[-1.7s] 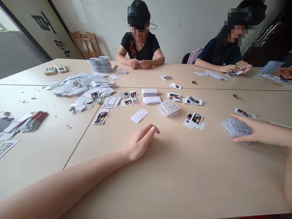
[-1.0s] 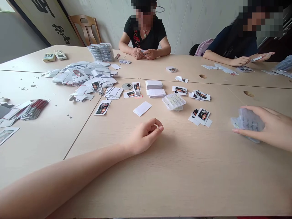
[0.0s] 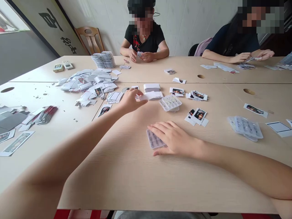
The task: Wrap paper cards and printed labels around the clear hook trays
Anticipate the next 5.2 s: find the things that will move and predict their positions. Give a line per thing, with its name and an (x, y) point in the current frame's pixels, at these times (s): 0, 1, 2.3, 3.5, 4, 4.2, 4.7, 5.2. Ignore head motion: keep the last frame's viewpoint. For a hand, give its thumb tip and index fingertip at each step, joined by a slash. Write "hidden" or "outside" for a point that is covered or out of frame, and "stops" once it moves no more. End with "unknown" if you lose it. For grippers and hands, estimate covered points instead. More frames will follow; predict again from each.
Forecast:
white paper card: (147, 96) (154, 95) (154, 94) (152, 95) (151, 94) (152, 94) (155, 95) (155, 95)
printed photo label: (104, 111) (104, 111) (104, 111) (104, 111) (104, 111) (104, 111) (104, 111) (123, 111)
left hand: (147, 102)/(142, 97) (151, 101)/(149, 93) (152, 102)/(149, 92) (153, 100)/(150, 94) (151, 102)/(149, 94) (150, 101)/(149, 92) (109, 104)/(107, 101) (126, 110)/(123, 109)
right hand: (154, 158)/(149, 129) (169, 89)/(167, 90) (154, 92)/(161, 91) (160, 101)/(157, 96) (158, 99)/(159, 96) (157, 87)/(158, 85) (176, 157)/(162, 146) (170, 142)/(164, 133)

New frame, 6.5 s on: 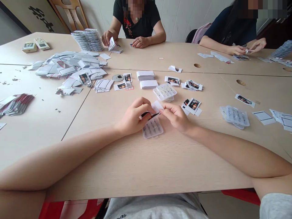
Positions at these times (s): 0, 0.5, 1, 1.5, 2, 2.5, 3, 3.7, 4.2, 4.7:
white label backing paper: (157, 106) (157, 107) (157, 107) (157, 107) (158, 106) (156, 105) (158, 100) (157, 100) (155, 102) (156, 98)
left hand: (148, 113)/(155, 114) (148, 114)/(154, 116) (149, 114)/(155, 117) (149, 115)/(156, 118) (151, 115)/(156, 114) (150, 111)/(157, 101) (152, 113)/(152, 101) (152, 112)/(149, 110) stops
right hand: (160, 110)/(158, 115) (160, 110)/(159, 115) (159, 109)/(159, 116) (160, 109)/(162, 115) (161, 107)/(160, 114) (153, 118)/(153, 118) (159, 111)/(159, 114) (158, 113)/(157, 114) (154, 117)/(156, 115) (156, 115)/(158, 116)

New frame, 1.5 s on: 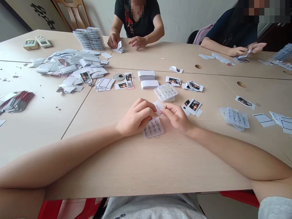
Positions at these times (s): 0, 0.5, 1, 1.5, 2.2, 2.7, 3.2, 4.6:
printed photo label: (152, 113) (150, 113) (149, 110) (154, 109) (153, 110) (153, 110) (154, 108) (154, 108)
white label backing paper: (158, 107) (159, 106) (157, 105) (159, 100) (158, 100) (157, 102) (157, 98) (157, 98)
left hand: (150, 114)/(157, 118) (152, 115)/(157, 114) (151, 111)/(158, 101) (153, 113)/(154, 101) (153, 112)/(150, 110) (152, 112)/(150, 110) (154, 112)/(151, 108) (153, 113)/(152, 107)
right hand: (161, 109)/(163, 115) (162, 107)/(161, 114) (154, 118)/(154, 118) (160, 112)/(160, 114) (159, 113)/(158, 114) (155, 117)/(156, 115) (156, 115)/(159, 116) (157, 118)/(161, 119)

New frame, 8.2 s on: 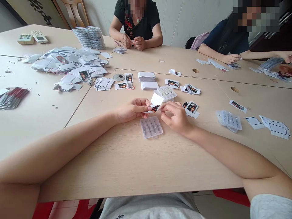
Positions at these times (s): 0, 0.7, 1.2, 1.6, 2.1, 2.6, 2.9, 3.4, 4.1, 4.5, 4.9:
printed photo label: (155, 108) (154, 108) (154, 108) (154, 108) (153, 107) (153, 107) (153, 107) (153, 106) (152, 107) (148, 104) (148, 104)
white label backing paper: (157, 100) (157, 100) (157, 100) (157, 100) (157, 101) (159, 104) (159, 105) (159, 106) (159, 104) (158, 101) (157, 99)
left hand: (154, 110)/(151, 110) (152, 110)/(150, 109) (151, 109)/(150, 109) (151, 110)/(149, 109) (151, 111)/(148, 110) (150, 110)/(148, 110) (150, 109)/(148, 109) (150, 109)/(148, 109) (150, 109)/(146, 109) (148, 107)/(145, 108) (147, 107)/(144, 108)
right hand: (163, 113)/(162, 114) (164, 112)/(161, 112) (163, 111)/(162, 112) (163, 110)/(162, 111) (164, 109)/(162, 110) (163, 109)/(162, 109) (163, 109)/(163, 110) (163, 108)/(163, 109) (162, 108)/(162, 108) (159, 106)/(159, 107) (159, 105)/(160, 106)

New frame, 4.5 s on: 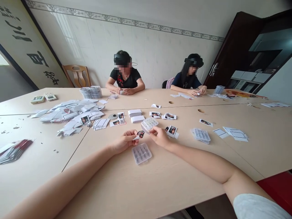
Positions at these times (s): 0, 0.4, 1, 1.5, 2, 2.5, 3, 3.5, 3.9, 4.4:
printed photo label: (140, 134) (140, 134) (137, 131) (131, 122) (132, 121) (119, 126) (128, 129) (133, 129) (133, 127) (149, 113)
white label backing paper: (147, 131) (146, 129) (145, 127) (141, 136) (144, 140) (137, 113) (141, 118) stops
left hand: (139, 136)/(137, 137) (139, 136)/(137, 138) (136, 136)/(135, 133) (138, 134)/(132, 124) (140, 140)/(133, 126) (128, 135)/(122, 125) (129, 130)/(129, 131) (133, 133)/(131, 130) (136, 131)/(130, 129) (139, 151)/(145, 140)
right hand: (149, 134)/(150, 135) (149, 134)/(150, 134) (149, 133)/(151, 134) (142, 144)/(141, 146) (147, 135)/(147, 134) (141, 112)/(144, 111) (140, 113)/(141, 114) (135, 129)/(137, 129) (133, 132)/(135, 135) (151, 116)/(153, 120)

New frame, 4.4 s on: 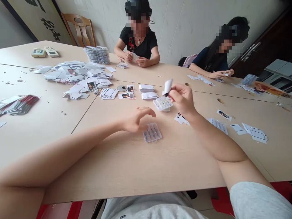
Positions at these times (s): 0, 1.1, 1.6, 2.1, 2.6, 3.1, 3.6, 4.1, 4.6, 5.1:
printed photo label: (167, 88) (164, 126) (162, 130) (162, 126) (159, 126) (160, 127) (159, 128) (158, 128) (152, 120) (152, 120)
left hand: (147, 129)/(155, 119) (164, 133)/(152, 127) (160, 129)/(153, 132) (159, 129)/(156, 129) (155, 127)/(153, 116) (156, 129)/(151, 129) (156, 131)/(152, 130) (154, 128)/(151, 128) (153, 124)/(150, 123) (156, 124)/(152, 123)
right hand: (168, 92)/(170, 99) (167, 129)/(173, 134) (167, 130)/(174, 135) (166, 126)/(171, 131) (162, 127)/(163, 131) (162, 128)/(167, 132) (163, 128)/(169, 134) (166, 132)/(171, 134) (173, 118)/(173, 109) (162, 132)/(167, 124)

